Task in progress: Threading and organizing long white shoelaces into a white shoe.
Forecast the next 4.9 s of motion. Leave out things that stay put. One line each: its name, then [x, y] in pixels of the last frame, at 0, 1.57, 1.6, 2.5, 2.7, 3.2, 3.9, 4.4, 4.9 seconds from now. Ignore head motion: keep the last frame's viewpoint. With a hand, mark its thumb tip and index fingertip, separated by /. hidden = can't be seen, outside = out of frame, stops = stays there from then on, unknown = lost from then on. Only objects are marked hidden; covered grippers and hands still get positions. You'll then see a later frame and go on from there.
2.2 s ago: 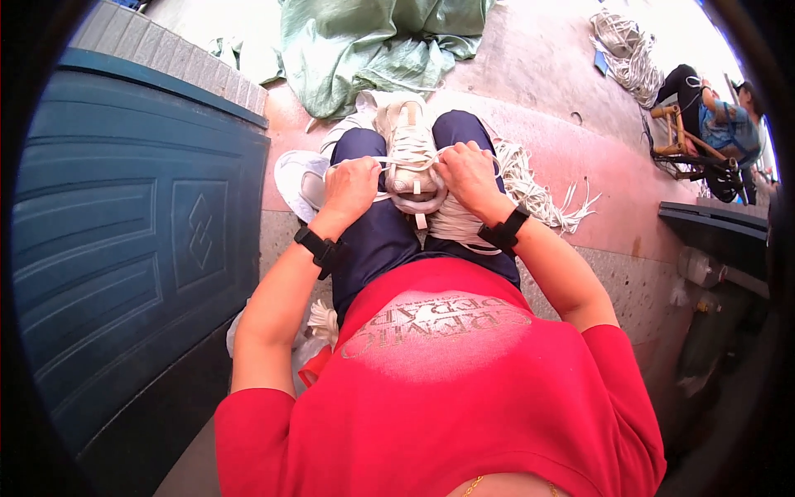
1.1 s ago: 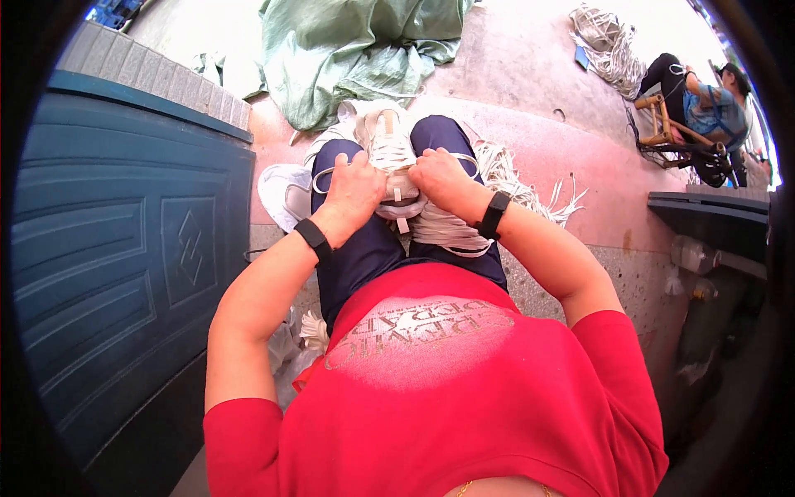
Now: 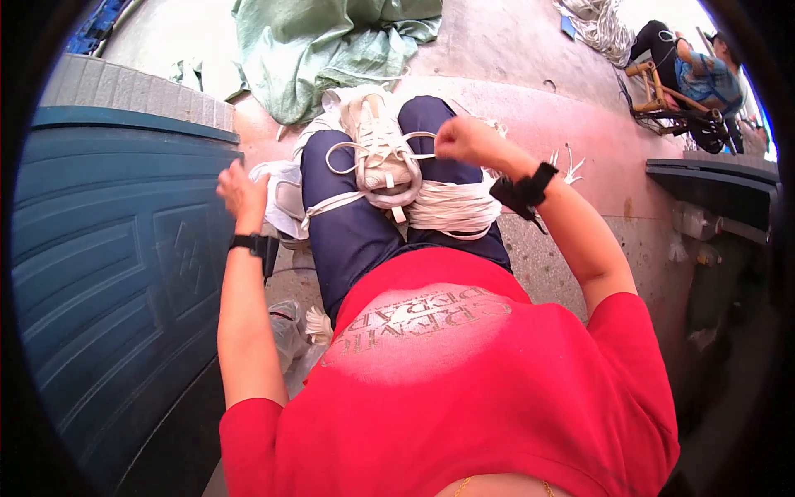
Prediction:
white shoe upper: hidden [327, 135] [327, 135] [294, 159] [304, 150] [382, 156] [404, 155] [396, 151] [387, 142]
white shoe upper: hidden [268, 167] [268, 167] [272, 186] [272, 184] [270, 160] [292, 194] stops
white shoelace: [380, 147] [422, 140] [422, 140] [422, 140] [422, 140] hidden hidden hidden hidden
long white shoelace: hidden hidden hidden hidden hidden [393, 136] [410, 126] [411, 130] [423, 130]
left hand: [268, 174]/[240, 160] [296, 172]/[302, 172] [297, 172]/[303, 171] [303, 217]/[297, 197] [306, 197]/[305, 188] [308, 160]/[307, 161] [368, 188]/[356, 193] [354, 174]/[350, 179] [360, 177]/[352, 175]
right hand: [437, 150]/[437, 146] [351, 156]/[364, 170] [354, 156]/[362, 170] [341, 187]/[353, 185] [338, 180]/[349, 178] [421, 141]/[415, 153] [531, 80]/[514, 78] [418, 169]/[429, 163] [415, 172]/[419, 168]

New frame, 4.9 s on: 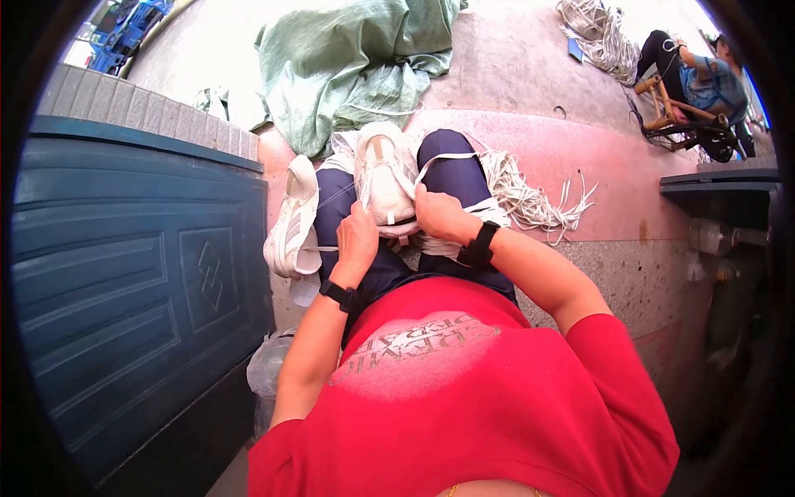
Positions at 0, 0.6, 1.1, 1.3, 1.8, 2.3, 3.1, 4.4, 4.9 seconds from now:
long white shoelace: [429, 164] [418, 193] [434, 193] [450, 201] [383, 162] [377, 165] [378, 165] [382, 166] [375, 168]
left hand: [371, 209]/[363, 207] [385, 192]/[400, 192] [407, 222]/[411, 223] [414, 219]/[419, 219] [344, 153]/[344, 155] [359, 173]/[357, 168] [375, 186]/[366, 174] [253, 154]/[252, 160] unknown
right hand: [422, 205]/[426, 200] [387, 249]/[390, 250] [493, 95]/[483, 101] [529, 87]/[516, 87] [493, 120]/[486, 115] [397, 166]/[400, 166] [387, 164]/[391, 168] [435, 162]/[433, 145] [680, 169]/[678, 165]

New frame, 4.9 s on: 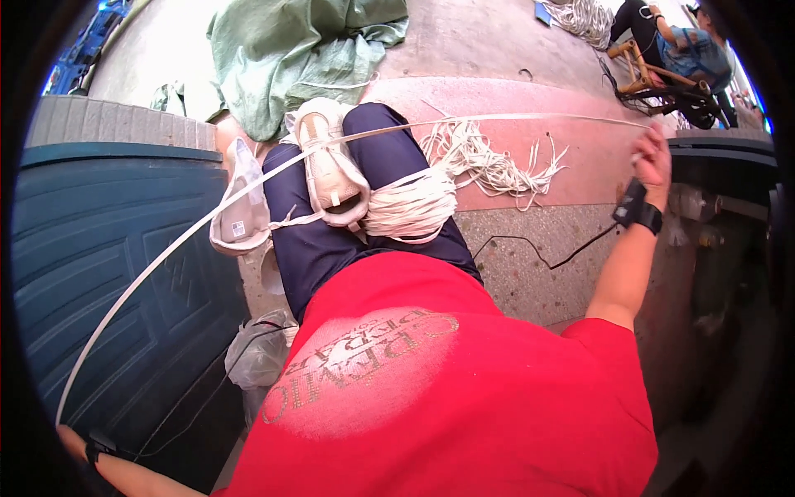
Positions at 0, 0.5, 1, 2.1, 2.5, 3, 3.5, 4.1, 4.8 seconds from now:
long white shoelace: [323, 144] [323, 141] [328, 139] [324, 140] [332, 137] [335, 144] [339, 148] [357, 169] [322, 149]
right hand: [657, 130]/[654, 126] [648, 85]/[639, 76] [353, 149]/[354, 152] [339, 158]/[345, 146] [347, 150]/[348, 148] [542, 165]/[538, 153] [539, 141]/[531, 132] [386, 209]/[403, 212] [327, 165]/[341, 170]

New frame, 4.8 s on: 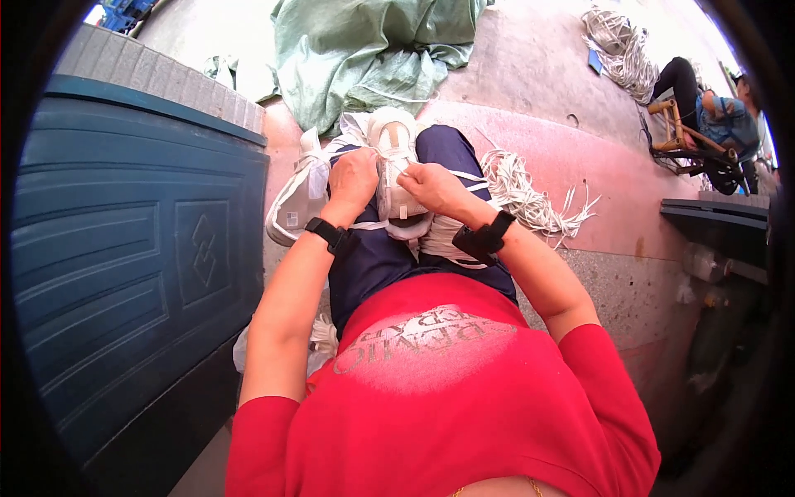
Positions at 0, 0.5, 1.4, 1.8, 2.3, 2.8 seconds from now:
long white shoelace: [395, 159] [393, 156] [383, 163] [401, 160] [426, 167] [410, 163]
left hand: [373, 155]/[370, 156] [381, 154]/[377, 158] [375, 171]/[379, 169] [394, 199]/[398, 184] [521, 229]/[531, 227] [415, 178]/[419, 191]
right hand: [400, 176]/[409, 183] [399, 164]/[400, 173] [386, 172]/[397, 172] [426, 207]/[435, 208] [507, 157]/[496, 165] [417, 170]/[398, 171]

